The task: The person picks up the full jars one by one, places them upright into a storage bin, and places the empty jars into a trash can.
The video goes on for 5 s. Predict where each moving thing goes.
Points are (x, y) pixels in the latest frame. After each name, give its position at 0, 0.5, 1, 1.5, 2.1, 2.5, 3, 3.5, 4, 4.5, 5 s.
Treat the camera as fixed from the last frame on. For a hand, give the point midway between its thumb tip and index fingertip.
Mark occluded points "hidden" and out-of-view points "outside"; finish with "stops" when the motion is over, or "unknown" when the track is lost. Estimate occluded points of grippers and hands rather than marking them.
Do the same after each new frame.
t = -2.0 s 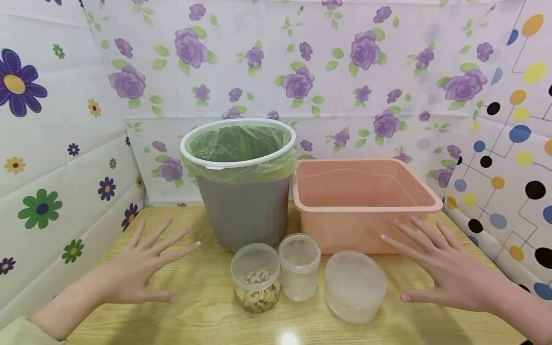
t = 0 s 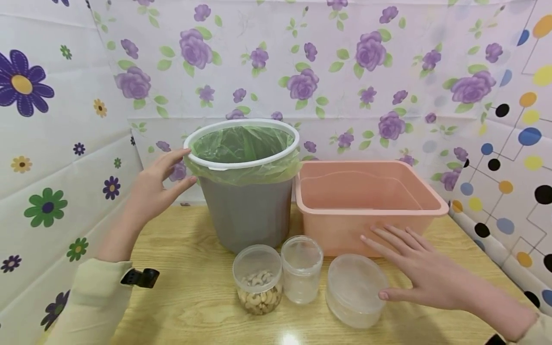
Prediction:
left hand: (193, 164) (198, 160) (196, 156) (194, 155) (199, 154) (202, 160) stops
right hand: (365, 263) (363, 265) (362, 266) (360, 267) (361, 270) (356, 272) (346, 274) (345, 280) (343, 285) (345, 287) (351, 278)

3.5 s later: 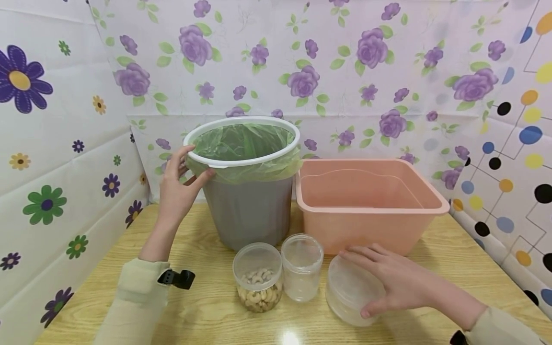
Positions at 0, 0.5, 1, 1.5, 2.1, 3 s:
wide empty clear plastic jar: (357, 288) (357, 289) (359, 291) (364, 285) (367, 247) (284, 124)
right hand: (345, 278) (343, 284) (345, 285) (351, 277) (352, 238) (273, 114)

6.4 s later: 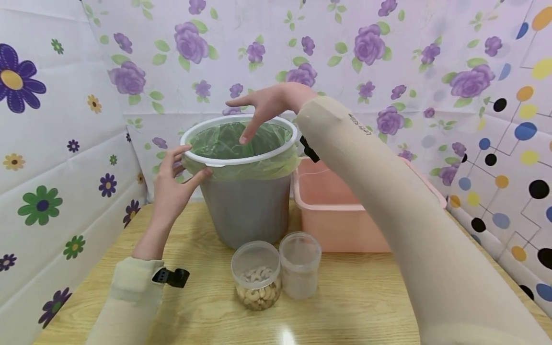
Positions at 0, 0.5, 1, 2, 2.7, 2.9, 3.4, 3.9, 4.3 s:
tall empty clear plastic jar: (300, 265) (300, 265) (300, 265) (300, 265) (302, 267) (302, 257) (298, 213) (294, 174) (282, 133)
right hand: (229, 124) (234, 161) (254, 205) (284, 249) (289, 253) (291, 244) (287, 200) (282, 154) (267, 109)

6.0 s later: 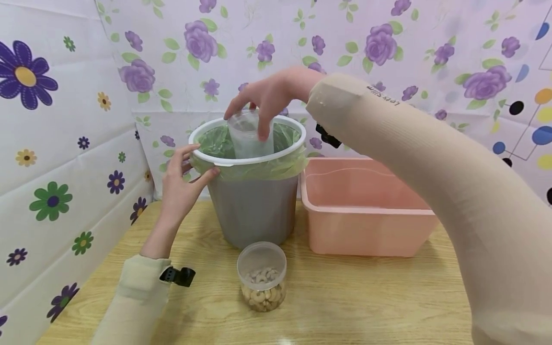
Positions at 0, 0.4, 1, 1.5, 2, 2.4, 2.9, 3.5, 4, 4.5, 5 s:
right hand: (241, 129) (241, 134) (241, 129) (264, 125) (310, 119) (352, 149) (375, 181) (396, 209) (392, 215) stops

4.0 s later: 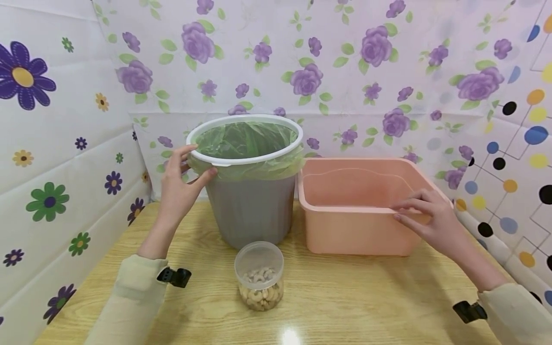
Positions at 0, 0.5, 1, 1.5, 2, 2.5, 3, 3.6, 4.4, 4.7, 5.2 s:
clear plastic jar of cashews: (260, 276) (260, 276) (260, 276) (260, 276) (260, 276) (260, 276) (260, 276) (261, 275) (270, 273) (282, 262) (306, 227)
left hand: (204, 158) (205, 158) (199, 164) (197, 167) (252, 219) (270, 248) (269, 266) (266, 267) (274, 263) (287, 246) (313, 214)

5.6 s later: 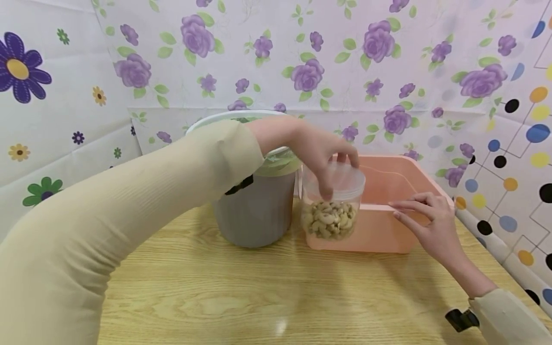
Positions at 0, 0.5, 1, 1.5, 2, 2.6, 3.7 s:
clear plastic jar of cashews: (332, 201) (342, 176) (342, 168) (352, 173) (348, 178) (340, 200) (340, 200)
left hand: (339, 182) (349, 159) (350, 155) (357, 161) (353, 166) (361, 162) (354, 167)

